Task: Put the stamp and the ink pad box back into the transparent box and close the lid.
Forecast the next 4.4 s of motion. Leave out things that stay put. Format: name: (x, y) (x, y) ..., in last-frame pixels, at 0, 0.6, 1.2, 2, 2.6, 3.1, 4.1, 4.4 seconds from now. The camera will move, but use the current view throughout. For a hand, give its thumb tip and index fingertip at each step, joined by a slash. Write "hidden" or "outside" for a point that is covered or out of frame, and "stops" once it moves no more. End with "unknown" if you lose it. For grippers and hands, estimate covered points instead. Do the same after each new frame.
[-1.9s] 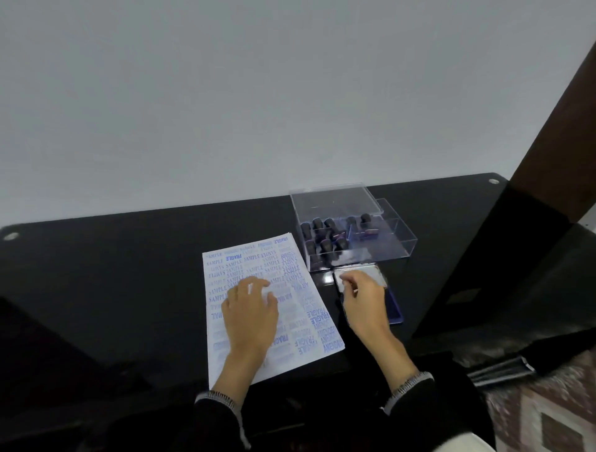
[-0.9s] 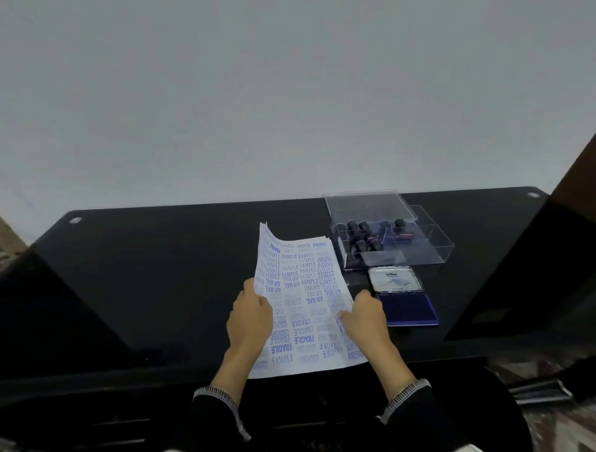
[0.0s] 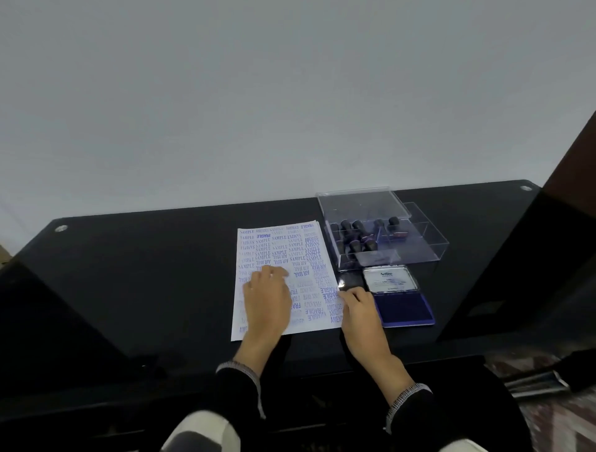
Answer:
Artline ink pad box: (398, 295) (390, 288) (301, 278) (304, 294) (302, 290) (297, 287) (421, 227) (402, 238)
left hand: (281, 278)/(284, 268) (305, 293)/(310, 298) (265, 274)/(266, 263) (270, 275)/(274, 287) (275, 296)/(278, 280) (276, 285)/(270, 273) (356, 283)/(334, 247) (357, 283)/(334, 247)
right hand: (347, 303)/(337, 288) (366, 294)/(415, 278) (281, 289)/(322, 252) (322, 270)/(308, 276) (327, 275)/(312, 268) (326, 282)/(320, 268) (441, 228)/(445, 212) (421, 236)/(421, 223)

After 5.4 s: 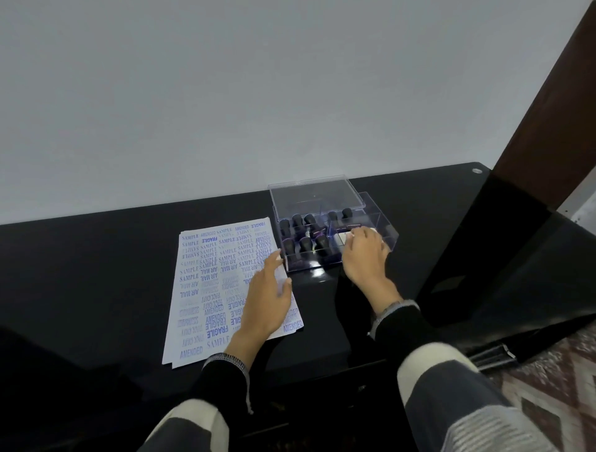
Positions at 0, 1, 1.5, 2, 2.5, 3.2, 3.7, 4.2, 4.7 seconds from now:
stack of blue-stamped paper sheets: (231, 281) (221, 281) (227, 234) stops
transparent plastic lid: (316, 198) (316, 198) (316, 198) (316, 198) (314, 196) (320, 162) (327, 202) (329, 215) (329, 217)
left hand: (288, 278)/(280, 249) (176, 294)/(184, 296) (187, 249)/(192, 246) (196, 243)/(178, 231) (268, 213)/(277, 211) (278, 157)/(286, 158) (294, 227)/(288, 228) (269, 247)/(287, 245) (284, 224)/(271, 216)
right hand: (353, 235)/(352, 233) (277, 291)/(278, 291) (326, 271)/(320, 261) (343, 260)/(347, 240) (348, 255)/(346, 240) (353, 260)/(346, 242) (371, 247)/(372, 223) (374, 232)/(374, 219) (376, 220)/(390, 210)

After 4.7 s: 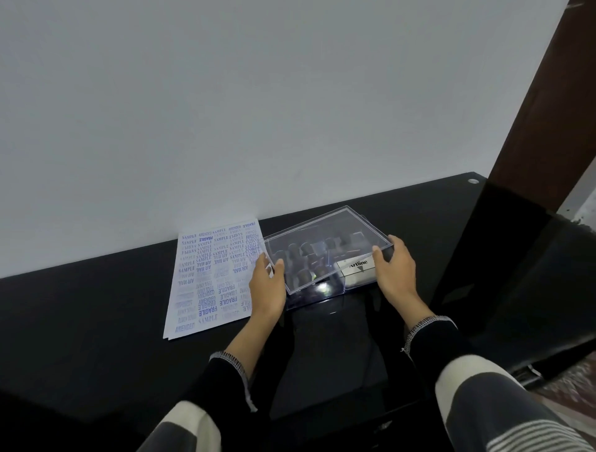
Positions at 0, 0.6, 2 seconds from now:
left hand: (280, 259)/(266, 251) (278, 261)/(281, 253) (220, 314)/(216, 299)
right hand: (376, 246)/(390, 234) (390, 261)/(403, 249) (319, 294)/(320, 269)

